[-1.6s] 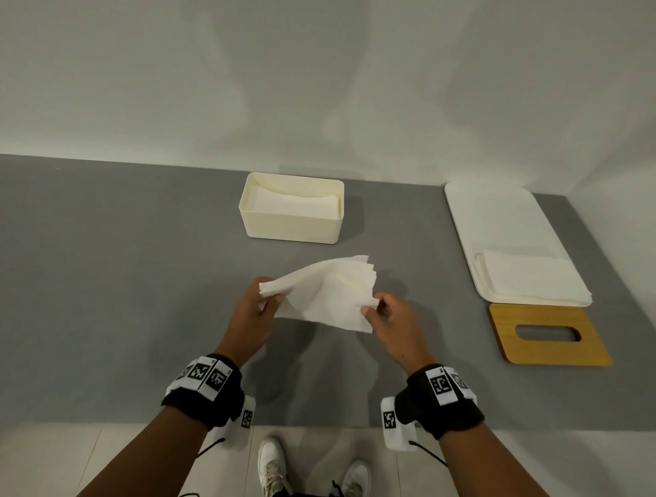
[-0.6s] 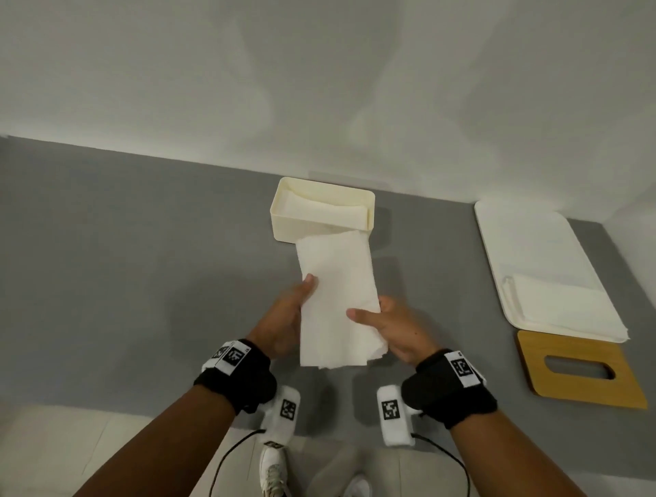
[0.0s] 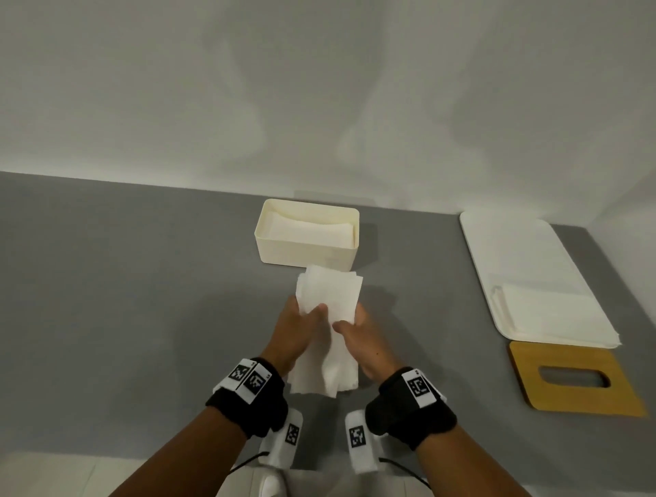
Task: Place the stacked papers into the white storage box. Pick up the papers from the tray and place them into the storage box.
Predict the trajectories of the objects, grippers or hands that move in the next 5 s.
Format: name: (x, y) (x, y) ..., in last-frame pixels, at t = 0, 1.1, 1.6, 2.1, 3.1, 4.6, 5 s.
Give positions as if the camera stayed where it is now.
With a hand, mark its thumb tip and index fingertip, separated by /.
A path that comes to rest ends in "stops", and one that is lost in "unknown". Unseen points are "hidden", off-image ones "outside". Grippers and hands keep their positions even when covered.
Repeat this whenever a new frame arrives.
stack of white paper napkins: (328, 326) (318, 196) (307, 199) (305, 216) (316, 227) (312, 232) (310, 231)
left hand: (325, 302)/(326, 290) (314, 173)/(298, 160) (295, 179)/(293, 171) (285, 213)/(286, 189) (283, 214)/(292, 216) (274, 209)/(280, 203) (296, 213)/(298, 207)
right hand: (334, 318)/(328, 299) (327, 176)/(334, 174) (326, 216)/(324, 207) (339, 211)/(324, 208) (342, 224)/(336, 225) (345, 218)/(341, 220) (336, 236)/(330, 230)

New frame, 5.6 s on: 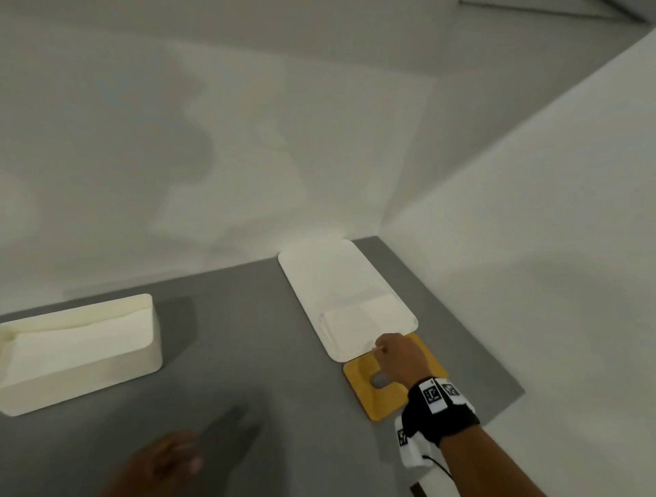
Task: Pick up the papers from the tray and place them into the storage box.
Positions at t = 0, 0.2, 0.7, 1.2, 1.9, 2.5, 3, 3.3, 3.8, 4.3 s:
stack of white paper napkins: (369, 324) (369, 324) (363, 325) (366, 324) (317, 287) (255, 261) (220, 308) (88, 316) (81, 328) (91, 333)
left hand: (213, 484)/(196, 441) (304, 375)/(303, 370) (340, 338)/(323, 324) (353, 333)/(349, 340) (274, 298)/(305, 303) (225, 314)/(278, 318) (181, 330)/(183, 317) (31, 336)/(23, 319) (5, 341)/(15, 314) (44, 333)/(58, 302)
right hand: (375, 346)/(376, 345) (397, 323)/(401, 320) (393, 313)/(399, 304) (391, 312)/(393, 312) (349, 270)/(351, 265) (302, 242)/(302, 240) (249, 296)/(244, 283) (135, 307)/(131, 291) (128, 314)/(119, 301) (107, 322)/(97, 306)

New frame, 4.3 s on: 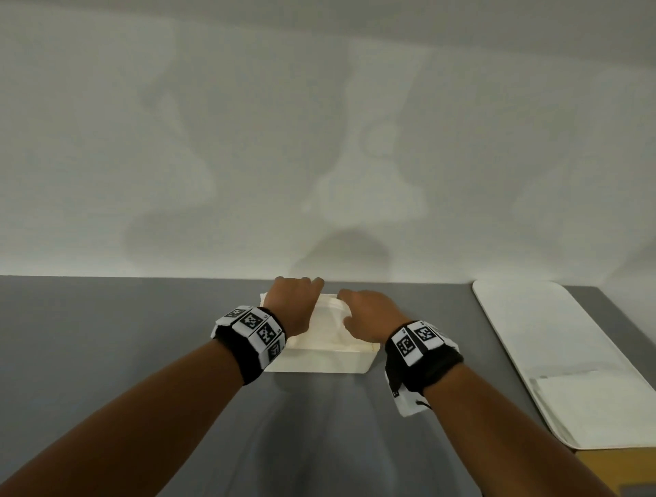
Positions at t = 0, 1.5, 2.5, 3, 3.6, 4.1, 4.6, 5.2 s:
stack of white paper napkins: (327, 321) (333, 288) (317, 321) (322, 312) (318, 325) stops
left hand: (302, 312)/(312, 287) (335, 281)/(324, 254) (287, 319)/(299, 302) (283, 315)/(273, 293) (268, 313)/(274, 295) (300, 348)/(284, 342) (347, 344)/(339, 322) (583, 415)/(540, 394)
right hand: (348, 318)/(338, 298) (345, 279)/(348, 254) (348, 319)/(334, 313) (360, 317)/(364, 302) (356, 316)/(355, 296) (361, 353)/(355, 349) (420, 343)/(419, 341) outside

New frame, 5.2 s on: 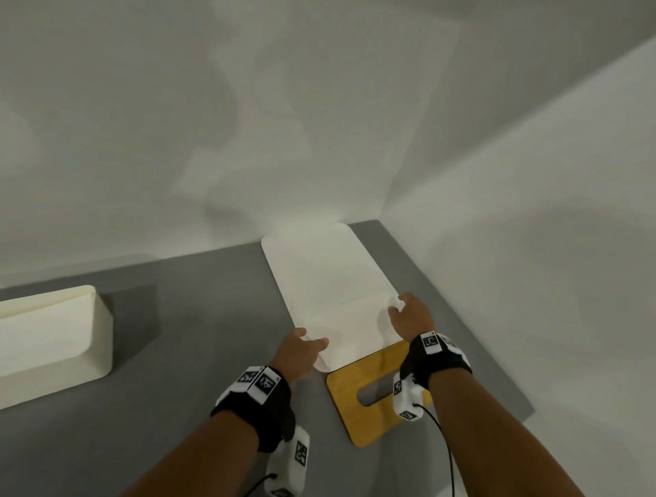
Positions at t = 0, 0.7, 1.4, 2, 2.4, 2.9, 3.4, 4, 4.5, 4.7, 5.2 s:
stack of white paper napkins: (354, 329) (357, 330) (350, 328) (268, 259) (98, 274) outside outside outside outside outside outside
left hand: (329, 342)/(307, 333) (343, 331)/(331, 335) (332, 340)/(313, 339) (222, 302)/(270, 304) outside/(54, 293) outside outside outside outside outside outside
right hand: (392, 307)/(400, 297) (386, 316)/(396, 309) (377, 319)/(389, 311) (290, 245)/(280, 234) (141, 266)/(141, 250) (11, 331)/(33, 297) outside/(3, 271) (16, 322)/outside outside/(48, 267) outside outside

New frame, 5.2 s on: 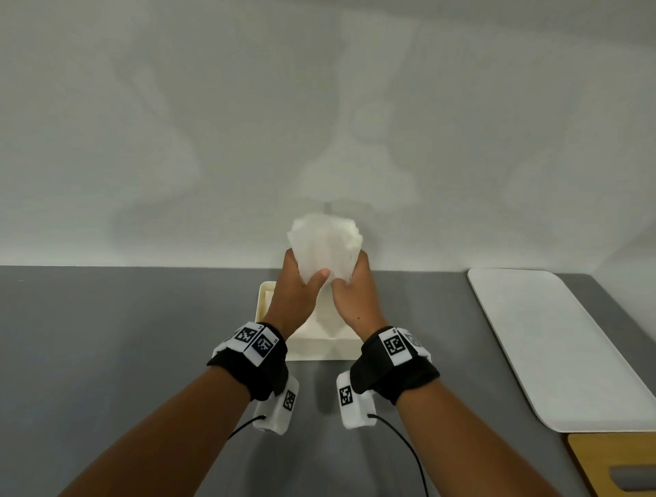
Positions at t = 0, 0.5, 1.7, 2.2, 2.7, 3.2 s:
stack of white paper napkins: (325, 266) (327, 277) (321, 300) (327, 301) (321, 310) (325, 301)
left hand: (324, 268)/(307, 247) (334, 281)/(301, 242) (285, 291)/(306, 258) (304, 291)/(319, 268) (289, 329)/(292, 289) (291, 299)/(275, 277)
right hand: (338, 277)/(344, 248) (340, 285)/(354, 254) (355, 291)/(338, 287) (351, 289)/(335, 281) (354, 311)/(343, 294) (361, 302)/(364, 283)

